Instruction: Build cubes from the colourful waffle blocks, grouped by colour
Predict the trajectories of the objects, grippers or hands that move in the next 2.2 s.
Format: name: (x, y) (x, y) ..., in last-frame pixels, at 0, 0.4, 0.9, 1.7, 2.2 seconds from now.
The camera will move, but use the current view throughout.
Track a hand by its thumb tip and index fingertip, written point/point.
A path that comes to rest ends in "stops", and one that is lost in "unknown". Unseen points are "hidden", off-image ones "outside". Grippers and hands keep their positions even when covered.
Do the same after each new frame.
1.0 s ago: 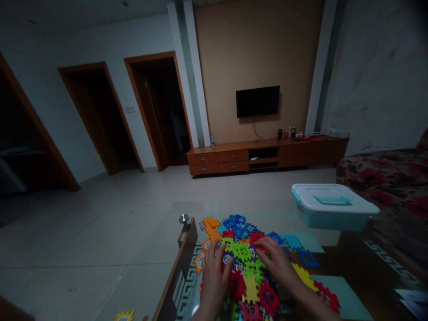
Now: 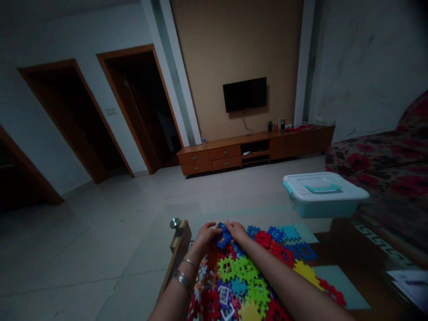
pile of colourful waffle blocks: (244, 272) (252, 287) (257, 267) (256, 278) outside
left hand: (221, 230)/(217, 224) (228, 310)/(235, 281) (255, 264)/(243, 231) (257, 252)/(256, 234) (243, 274)/(252, 264)

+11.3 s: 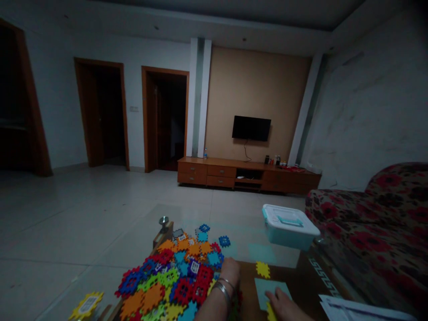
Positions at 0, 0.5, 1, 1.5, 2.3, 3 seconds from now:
yellow waffle block: (271, 312) (266, 284) (263, 264) hidden hidden hidden
yellow waffle block: hidden hidden (247, 258) (270, 265) (272, 261) (270, 261)
left hand: (248, 283)/(244, 277) (254, 280)/(250, 274) (251, 270)/(251, 249) (264, 274)/(267, 259) (269, 274)/(269, 254) (264, 271)/(262, 251)

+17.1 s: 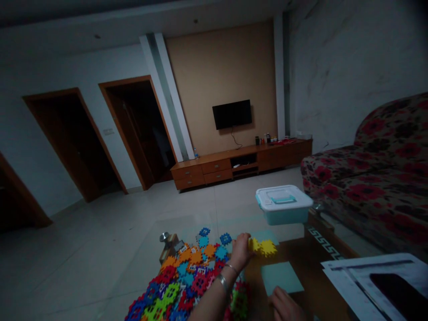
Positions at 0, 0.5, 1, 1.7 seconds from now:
pile of colourful waffle blocks: (187, 285) (187, 285) (185, 300) (182, 299)
left hand: (257, 252)/(251, 241) (246, 260)/(244, 250) (198, 299)/(204, 298) outside/(182, 314)

